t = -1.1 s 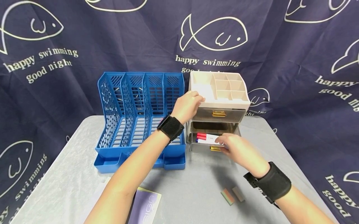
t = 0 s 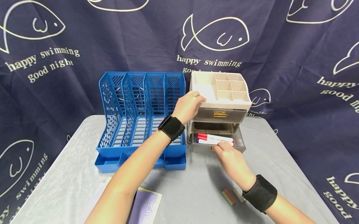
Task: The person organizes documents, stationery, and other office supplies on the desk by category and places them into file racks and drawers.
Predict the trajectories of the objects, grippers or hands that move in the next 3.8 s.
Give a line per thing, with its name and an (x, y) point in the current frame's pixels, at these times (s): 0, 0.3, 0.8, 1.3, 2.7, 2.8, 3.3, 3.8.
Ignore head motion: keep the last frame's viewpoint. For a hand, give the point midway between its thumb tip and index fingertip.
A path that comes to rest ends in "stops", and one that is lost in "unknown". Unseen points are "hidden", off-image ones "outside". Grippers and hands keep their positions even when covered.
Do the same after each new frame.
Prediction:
translucent gray drawer with gold handle: (218, 141) (218, 141) (217, 138) (217, 133) (215, 127) stops
right hand: (215, 152) (214, 151) (215, 146) (215, 138) (213, 128) (213, 129) (209, 140) (208, 145)

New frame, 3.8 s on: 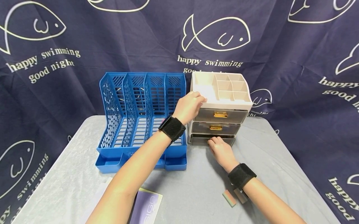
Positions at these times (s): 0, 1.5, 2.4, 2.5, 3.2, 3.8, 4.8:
translucent gray drawer with gold handle: (213, 141) (213, 145) (215, 153) stops
right hand: (209, 145) (211, 150) (213, 162) (213, 163) (221, 165) (235, 181) (239, 198)

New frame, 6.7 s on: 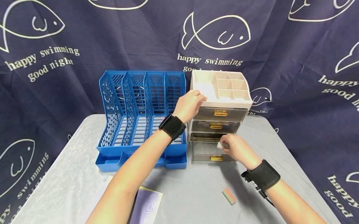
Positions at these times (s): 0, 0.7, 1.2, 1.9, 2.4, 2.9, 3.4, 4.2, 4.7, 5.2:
right hand: (222, 148) (218, 147) (216, 150) (217, 150) (217, 145) (219, 147) (224, 158) (226, 178) (225, 191) (225, 196)

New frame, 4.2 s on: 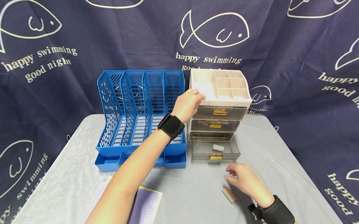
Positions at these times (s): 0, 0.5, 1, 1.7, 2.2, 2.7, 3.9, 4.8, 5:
pink and green eraser: (229, 195) (228, 194) (226, 193) (229, 179) (226, 171) (217, 159) (206, 143) (201, 148) (200, 148)
right hand: (226, 177) (225, 190) (225, 195) (228, 182) (226, 174) (216, 163) (204, 146) (199, 149) (200, 149)

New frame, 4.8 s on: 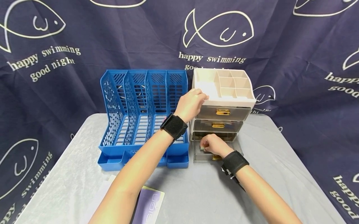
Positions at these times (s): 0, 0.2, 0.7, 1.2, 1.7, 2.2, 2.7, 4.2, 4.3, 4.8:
translucent gray drawer with gold handle: (215, 153) (215, 153) (215, 153) (215, 153) (215, 153) (215, 153) (218, 152) (215, 139) stops
right hand: (202, 149) (202, 149) (204, 148) (209, 147) (213, 156) (215, 162) (216, 161) (213, 143) (214, 142) (213, 140)

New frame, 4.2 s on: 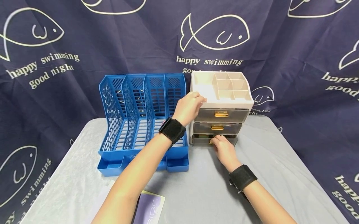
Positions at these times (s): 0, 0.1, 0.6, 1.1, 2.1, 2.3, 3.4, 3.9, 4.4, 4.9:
left hand: (203, 102) (203, 102) (203, 101) (203, 101) (203, 102) (203, 102) (159, 131) (125, 158) (102, 177) (94, 196)
right hand: (213, 145) (213, 144) (212, 142) (211, 143) (208, 175) (208, 177) (202, 179) (189, 181) (167, 188) (153, 213)

